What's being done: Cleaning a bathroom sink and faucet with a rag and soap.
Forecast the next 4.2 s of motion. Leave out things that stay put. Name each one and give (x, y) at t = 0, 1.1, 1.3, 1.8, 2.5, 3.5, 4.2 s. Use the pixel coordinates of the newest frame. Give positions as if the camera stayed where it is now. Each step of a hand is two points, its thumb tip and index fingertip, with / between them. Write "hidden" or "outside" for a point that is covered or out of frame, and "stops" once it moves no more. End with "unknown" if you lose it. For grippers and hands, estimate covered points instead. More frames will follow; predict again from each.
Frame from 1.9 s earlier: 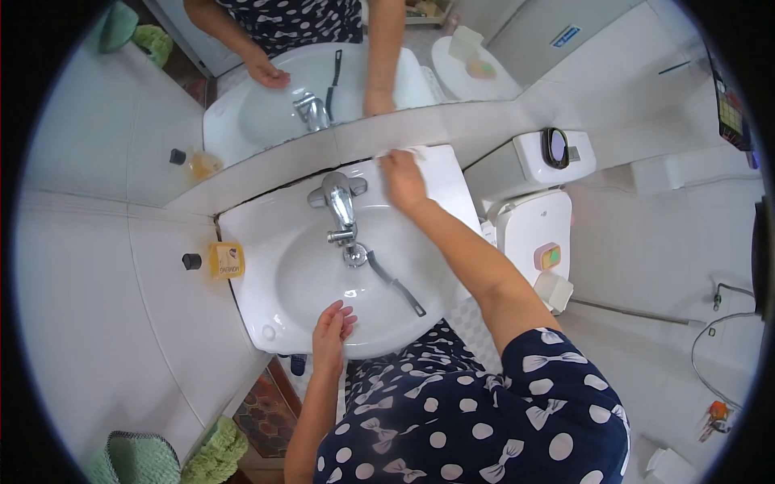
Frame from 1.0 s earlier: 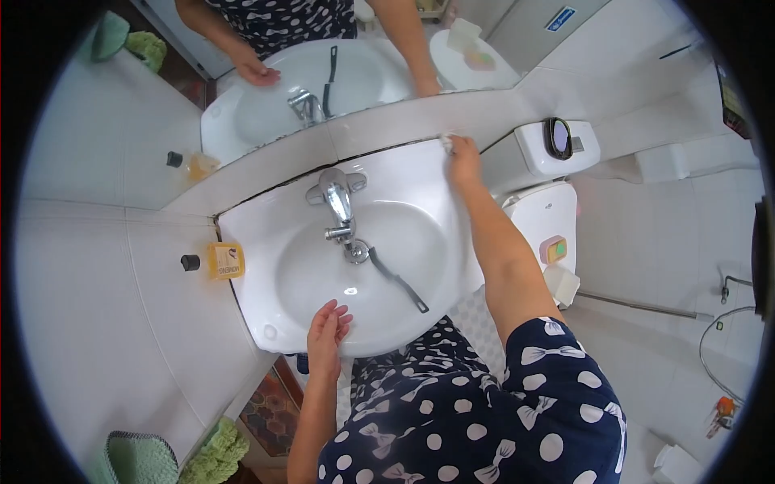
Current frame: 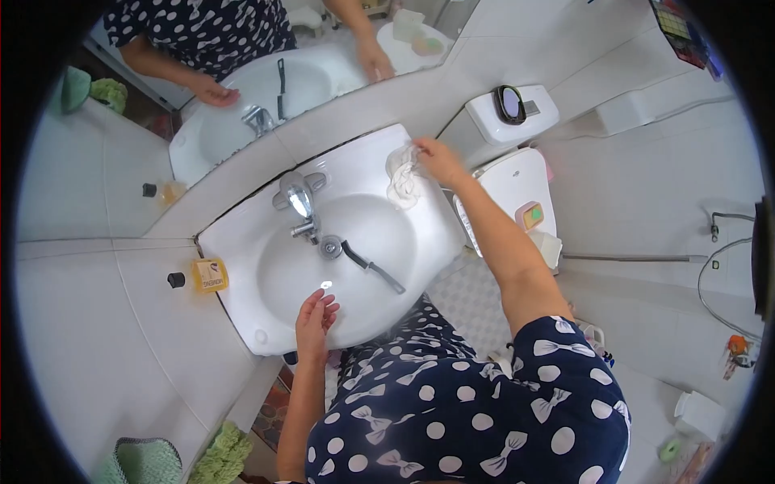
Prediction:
white rag: (403, 179) (434, 217) (415, 170) (422, 188) (403, 213) (415, 261) (346, 331)
black narrow cleaning brush: (372, 266) (372, 266) (372, 266) (372, 266) (372, 266) (324, 301) (299, 324)
left hand: (319, 301)/(322, 292) (331, 290)/(334, 281) (326, 295)/(328, 286) (340, 284)/(343, 276) (363, 289)/(358, 277) (332, 303)/(330, 292) (309, 329)/(307, 315)
right hand: (417, 162)/(416, 144) (420, 256)/(422, 222) (397, 205)/(399, 174) (411, 227)/(408, 195) (405, 222)/(391, 196) (415, 294)/(406, 264) (368, 341)/(339, 334)

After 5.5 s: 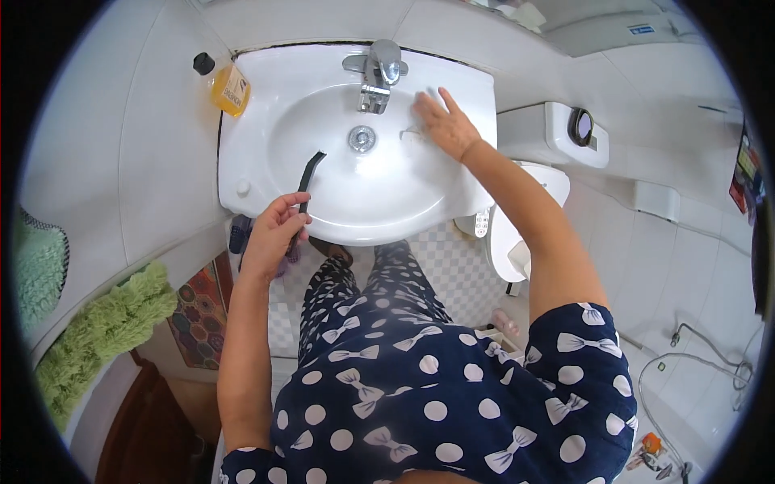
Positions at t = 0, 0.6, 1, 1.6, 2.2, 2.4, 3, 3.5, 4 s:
white rag: (423, 119) (409, 168) (389, 129) (412, 176) (343, 207) (319, 151) (340, 132) (409, 112) (307, 112)
left hand: (304, 217)/(308, 198) (321, 215)/(320, 195) (320, 214)/(322, 194) (319, 211)/(322, 192) (302, 219)/(303, 198) (294, 218)/(295, 195) (300, 232)/(303, 212) (305, 237)/(310, 217) (303, 244)/(308, 225)
right hand: (433, 124)/(428, 116) (430, 166)/(425, 167) (412, 124)/(408, 122) (433, 167)/(433, 166) (344, 209)/(334, 205) (317, 154)/(308, 145) (345, 135)/(356, 125) (397, 106)/(409, 108) (311, 110)/(320, 102)

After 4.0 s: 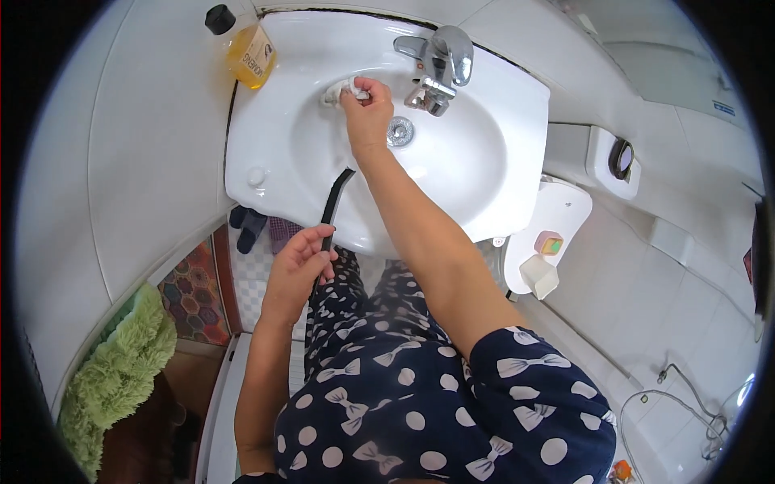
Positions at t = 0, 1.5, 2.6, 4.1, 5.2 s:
white rag: (343, 92) (315, 125) (431, 143) (409, 156) (415, 166)
black narrow cleaning brush: (328, 220) (274, 204) (324, 204) (278, 141) (355, 63)
left hand: (325, 255)/(331, 231) (275, 242)/(273, 207) (326, 233)/(329, 209) (247, 139)/(251, 124) (350, 47)/(335, 46)
right hand: (348, 91)/(359, 83) (319, 119)/(323, 115) (435, 162)/(431, 158) (408, 181)/(400, 178) (419, 188)/(412, 184)

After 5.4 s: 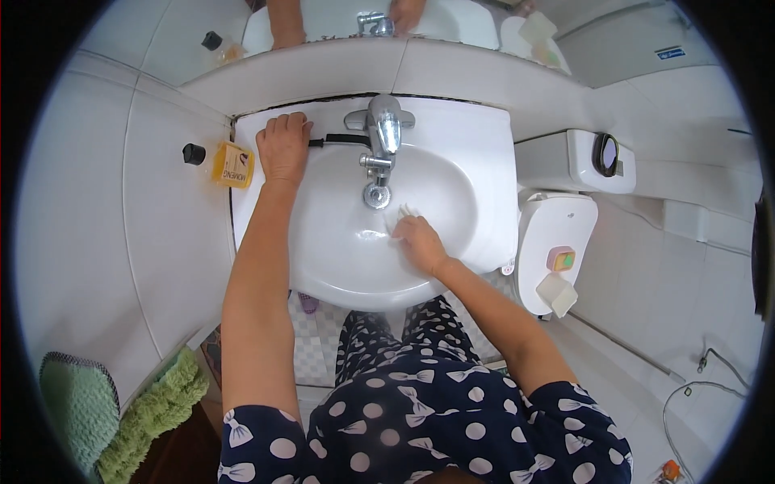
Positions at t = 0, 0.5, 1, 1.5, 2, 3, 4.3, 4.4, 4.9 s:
white rag: (398, 220) (386, 229) (385, 214) (381, 220) (365, 215) (373, 209) (345, 229) (344, 225) (357, 230)
left hand: (309, 123)/(301, 119) (372, 209)/(392, 204) (367, 199)/(382, 192) (365, 205)/(382, 200) (352, 220)/(363, 221) (352, 184)/(369, 176) (341, 210)/(354, 201) (339, 207)/(353, 198) (350, 208)/(365, 204)
right hand: (406, 239)/(398, 237) (399, 224)/(396, 201) (392, 136)/(394, 115) (392, 200)/(390, 181) (385, 196)/(383, 198) (417, 234)/(414, 206) (548, 265)/(554, 262) (545, 261)/(551, 262) (553, 253)/(560, 265)

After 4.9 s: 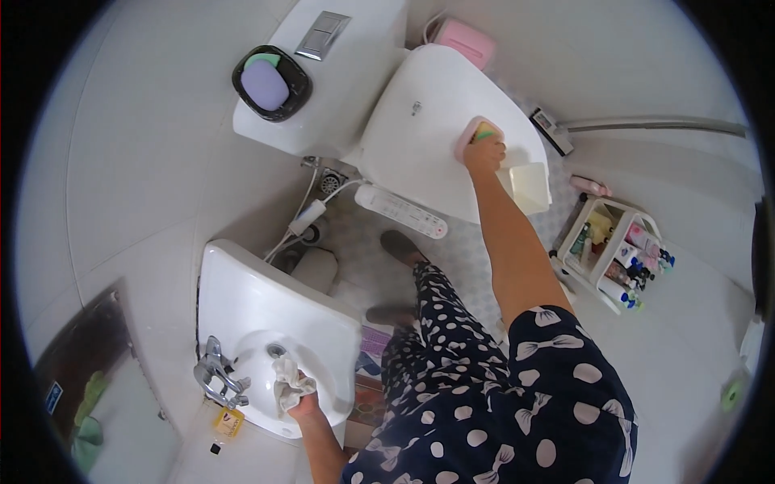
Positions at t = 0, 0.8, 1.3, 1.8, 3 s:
yellow and green soap bar: (484, 134) (485, 132) (481, 133) (456, 146) (262, 387)
left hand: (275, 380)/(277, 367) (275, 371)/(276, 355) (276, 368)/(278, 354) (277, 364)/(279, 352) (277, 389)/(275, 373)
right hand: (472, 140)/(496, 137) (470, 140)/(500, 132) (470, 141)/(493, 144) (443, 152)/(460, 128) (273, 379)/(262, 367)

